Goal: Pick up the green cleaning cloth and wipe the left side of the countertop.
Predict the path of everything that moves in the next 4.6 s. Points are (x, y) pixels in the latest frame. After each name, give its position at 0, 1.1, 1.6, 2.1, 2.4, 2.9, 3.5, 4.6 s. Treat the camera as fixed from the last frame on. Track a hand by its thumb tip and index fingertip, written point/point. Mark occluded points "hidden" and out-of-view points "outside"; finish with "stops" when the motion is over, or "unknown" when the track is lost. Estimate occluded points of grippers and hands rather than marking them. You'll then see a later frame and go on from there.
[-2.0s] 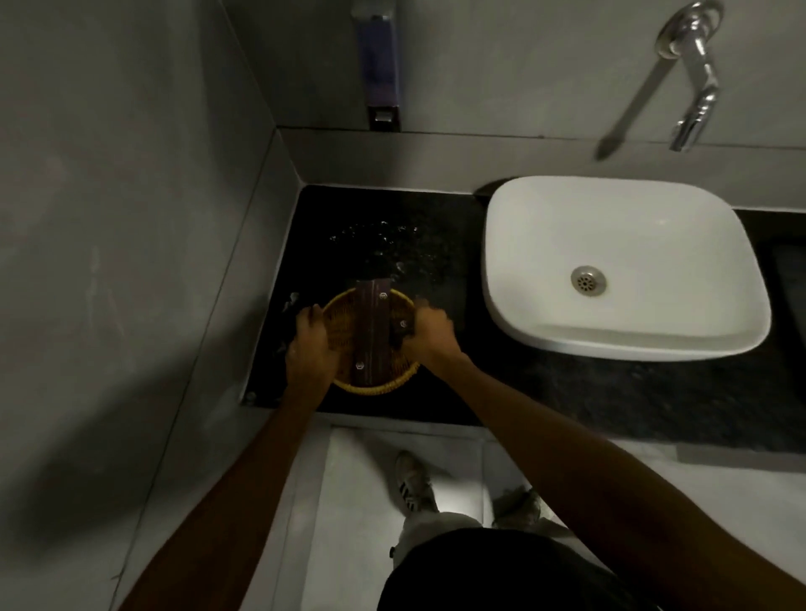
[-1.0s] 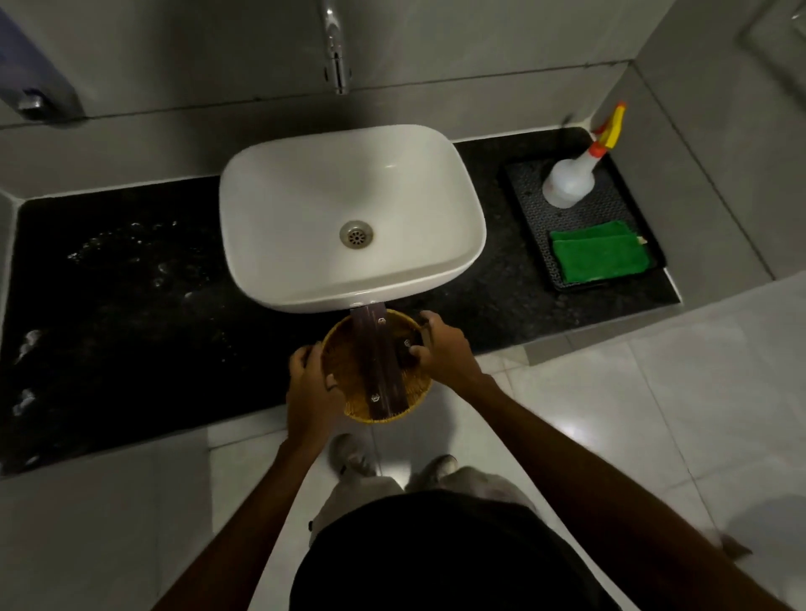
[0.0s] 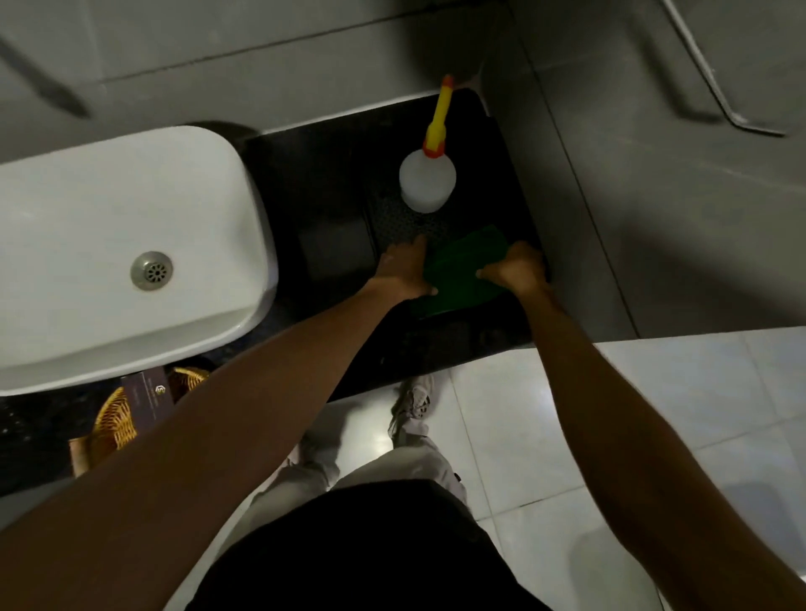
green cleaning cloth: (462, 271) outside outside outside outside outside outside outside
left hand: (435, 293)/(422, 248) outside outside outside outside outside outside outside
right hand: (477, 276)/(503, 259) outside outside outside (14, 392)/(38, 351) outside outside outside

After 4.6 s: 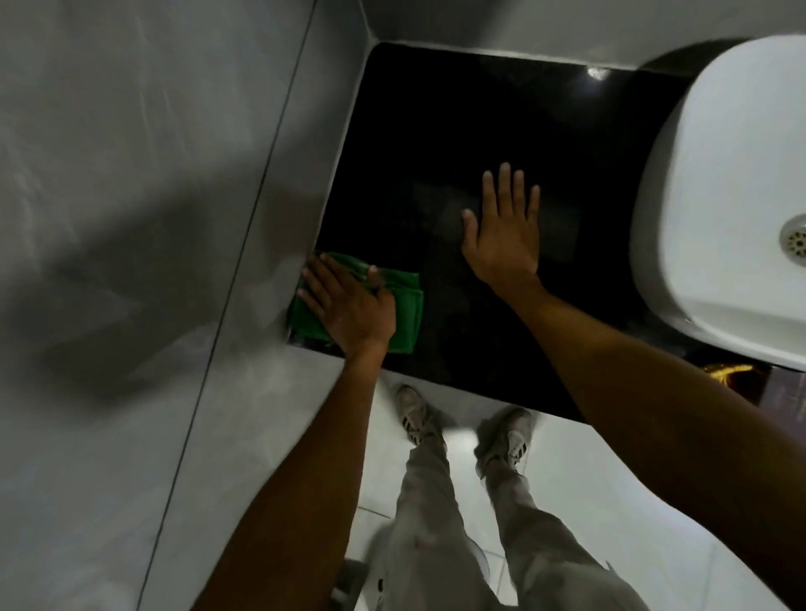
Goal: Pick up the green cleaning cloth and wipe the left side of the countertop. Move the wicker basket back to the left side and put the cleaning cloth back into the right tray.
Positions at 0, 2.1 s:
green cleaning cloth: (361, 306) (456, 315)
left hand: (368, 274)/(320, 264) (408, 304)/(459, 297)
right hand: (471, 213)/(495, 178) (523, 306)/(521, 294)

